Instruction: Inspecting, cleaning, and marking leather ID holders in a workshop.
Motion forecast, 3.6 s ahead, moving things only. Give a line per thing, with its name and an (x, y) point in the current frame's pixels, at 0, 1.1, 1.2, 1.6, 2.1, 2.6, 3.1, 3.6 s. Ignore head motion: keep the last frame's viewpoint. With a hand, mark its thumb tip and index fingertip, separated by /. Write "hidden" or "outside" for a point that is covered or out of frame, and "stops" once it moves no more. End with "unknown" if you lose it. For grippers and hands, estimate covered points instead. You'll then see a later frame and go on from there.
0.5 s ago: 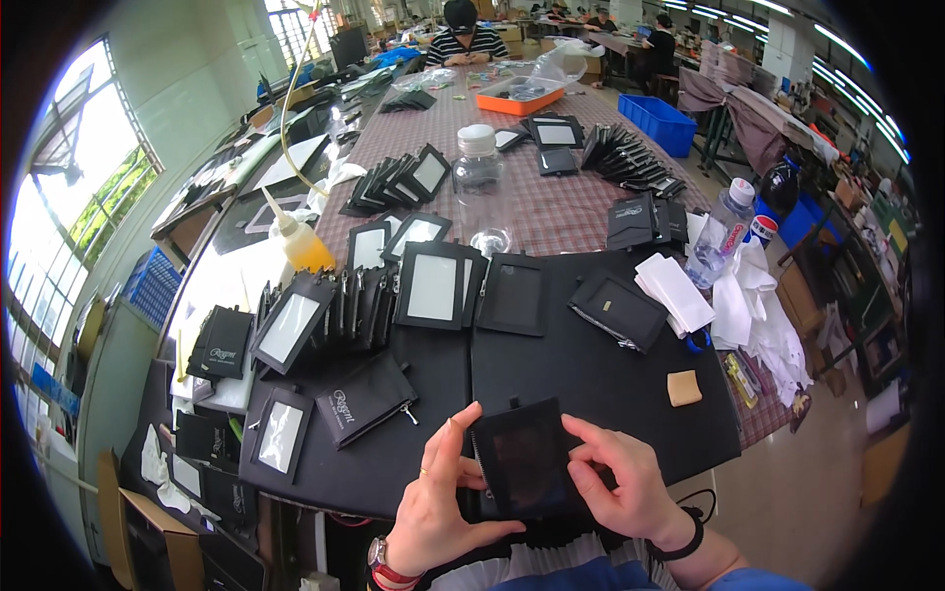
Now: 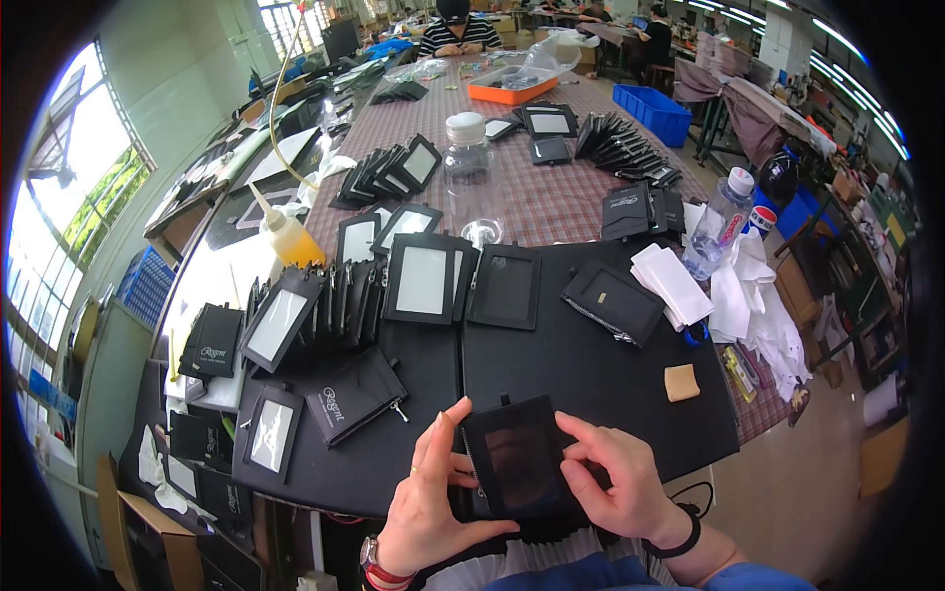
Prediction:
black leather ID holder with clear window: (518, 458) (522, 472) (515, 481) (518, 502) (519, 500) (539, 444) (554, 472) (546, 463)
left hand: (518, 526)/(439, 407) (524, 534)/(457, 437) (514, 514)/(456, 418) (471, 458)/(506, 468) (468, 499)/(494, 469) (535, 523)/(476, 402) (542, 537)/(507, 433) (528, 503)/(497, 426)
right hand: (569, 464)/(564, 416) (565, 474)/(563, 439) (565, 478)/(561, 450) (556, 496)/(550, 477) (559, 493)/(552, 476) (582, 453)/(577, 429) (657, 453)/(664, 424) (558, 493)/(568, 439)

